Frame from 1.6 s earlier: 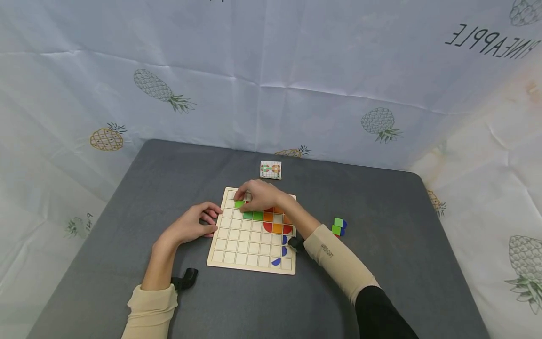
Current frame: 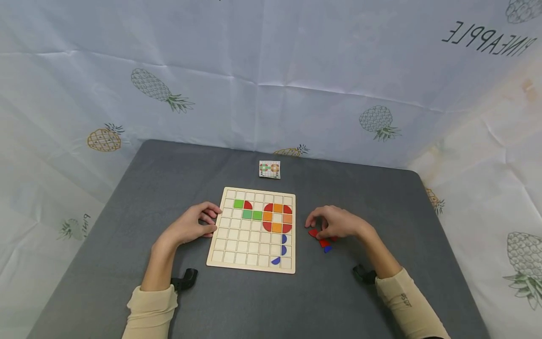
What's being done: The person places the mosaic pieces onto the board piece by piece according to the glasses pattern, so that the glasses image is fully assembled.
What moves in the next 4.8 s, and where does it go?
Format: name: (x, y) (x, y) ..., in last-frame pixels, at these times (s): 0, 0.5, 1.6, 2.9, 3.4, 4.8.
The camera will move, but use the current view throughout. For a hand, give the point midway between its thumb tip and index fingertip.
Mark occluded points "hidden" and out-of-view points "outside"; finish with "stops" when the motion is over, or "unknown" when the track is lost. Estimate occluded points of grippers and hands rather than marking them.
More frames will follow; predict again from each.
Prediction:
red quarter-circle tile: (313, 233) (311, 227) (304, 220) (229, 202) stops
right hand: (313, 234) (311, 229) (306, 224) (228, 205) (227, 202) (321, 216)

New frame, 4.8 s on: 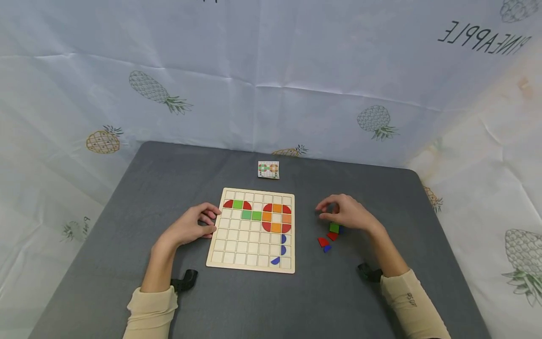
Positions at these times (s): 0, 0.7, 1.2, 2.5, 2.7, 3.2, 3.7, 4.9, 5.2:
green square tile: hidden (335, 216) (335, 215) (288, 209) (266, 210) (230, 212) (226, 212) stops
right hand: (320, 216) (337, 218) (336, 218) (287, 214) (265, 215) (228, 215) (222, 216) (270, 215) (294, 227)

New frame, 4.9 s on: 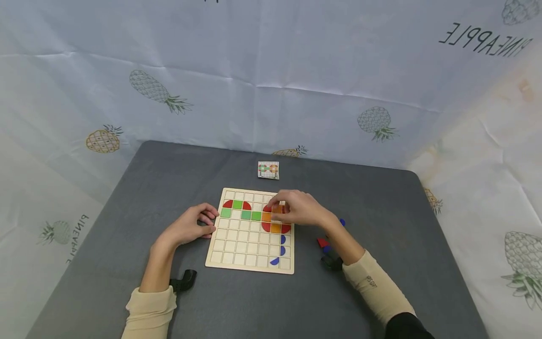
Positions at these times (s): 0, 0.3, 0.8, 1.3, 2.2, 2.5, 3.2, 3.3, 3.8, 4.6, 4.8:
red quarter-circle tile: (322, 242) (322, 242) (322, 241) (322, 236) (303, 226) (285, 220) (232, 216) (229, 216) (223, 221) stops
right hand: (269, 215) (293, 227) (322, 245) (321, 241) (301, 232) (280, 225) (229, 221) (226, 221) (221, 220) (219, 223) (221, 225)

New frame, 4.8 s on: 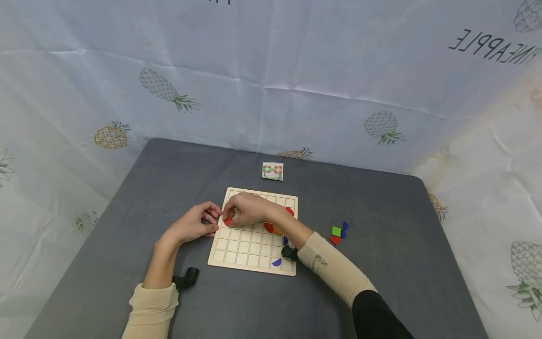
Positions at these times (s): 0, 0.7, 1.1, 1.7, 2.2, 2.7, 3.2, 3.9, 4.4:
green square tile: (336, 231) (336, 231) (336, 230) (336, 230) (336, 229) (334, 226) (313, 215) (251, 217) (238, 223)
right hand: (224, 224) (236, 223) (274, 222) (329, 231) (336, 232) (335, 230) (312, 220) (248, 221) (235, 228)

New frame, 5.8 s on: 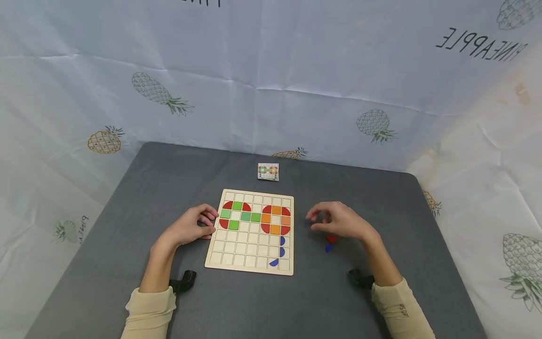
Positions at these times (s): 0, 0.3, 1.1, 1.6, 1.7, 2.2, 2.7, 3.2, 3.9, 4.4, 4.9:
red quarter-circle tile: (332, 239) (331, 238) (331, 236) (317, 229) (312, 227) (279, 219) (252, 219) (243, 225) stops
right hand: (310, 227) (328, 239) (331, 241) (316, 235) (310, 233) (274, 224) (250, 223) (241, 228) (240, 230) (255, 222) (298, 219)

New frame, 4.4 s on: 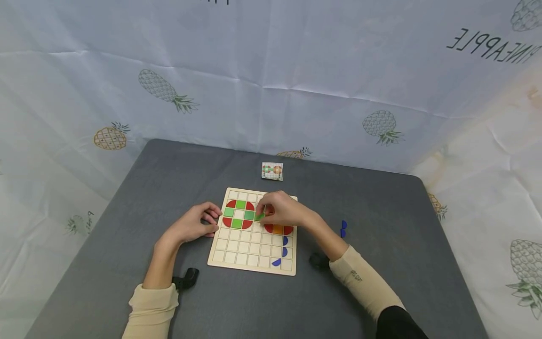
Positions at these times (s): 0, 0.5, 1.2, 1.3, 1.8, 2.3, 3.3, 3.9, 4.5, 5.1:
blue semicircle tile: (344, 224) (344, 224) (345, 223) (345, 222) (345, 222) (330, 214) (247, 231) (247, 235) (229, 231) (226, 233)
right hand: (258, 221) (301, 219) (345, 226) (346, 227) (345, 227) (329, 218) (241, 226) (246, 238) (227, 235) (225, 232)

